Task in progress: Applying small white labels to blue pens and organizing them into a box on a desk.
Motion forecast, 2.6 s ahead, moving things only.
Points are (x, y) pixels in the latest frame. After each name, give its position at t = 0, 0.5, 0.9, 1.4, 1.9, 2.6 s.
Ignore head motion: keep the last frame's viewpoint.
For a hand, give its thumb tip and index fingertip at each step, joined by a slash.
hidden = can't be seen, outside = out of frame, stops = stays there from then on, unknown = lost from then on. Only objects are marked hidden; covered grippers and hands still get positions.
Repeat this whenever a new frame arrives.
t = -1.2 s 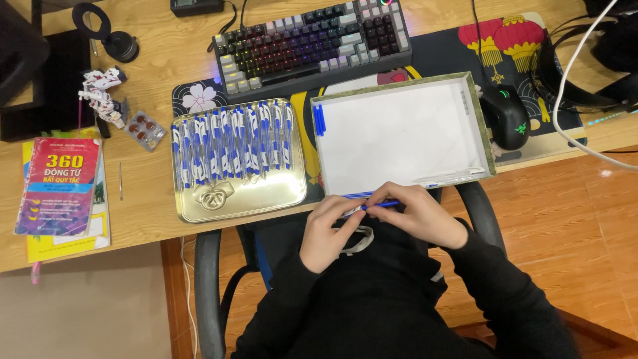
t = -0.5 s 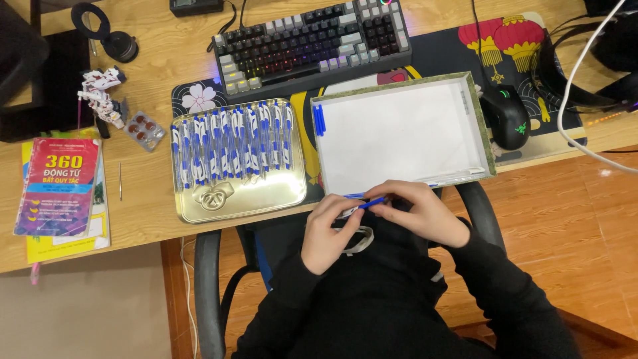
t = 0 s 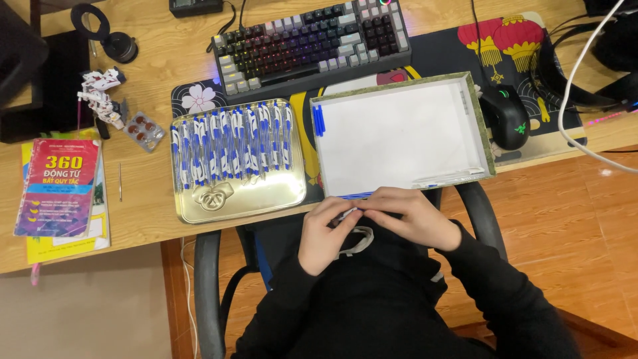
blue and white pen: (350, 211) (352, 208) (358, 207) (366, 225) (367, 227) (236, 153)
left hand: (360, 211)/(361, 203) (357, 208)/(358, 204) (360, 209)/(362, 201) (371, 231)/(374, 216) (374, 233)/(375, 219) (241, 147)/(234, 132)
right hand: (365, 213)/(353, 209) (366, 216)/(349, 202) (372, 208)/(359, 199) (380, 228)/(370, 233) (381, 224)/(370, 233) (372, 200)/(369, 187)

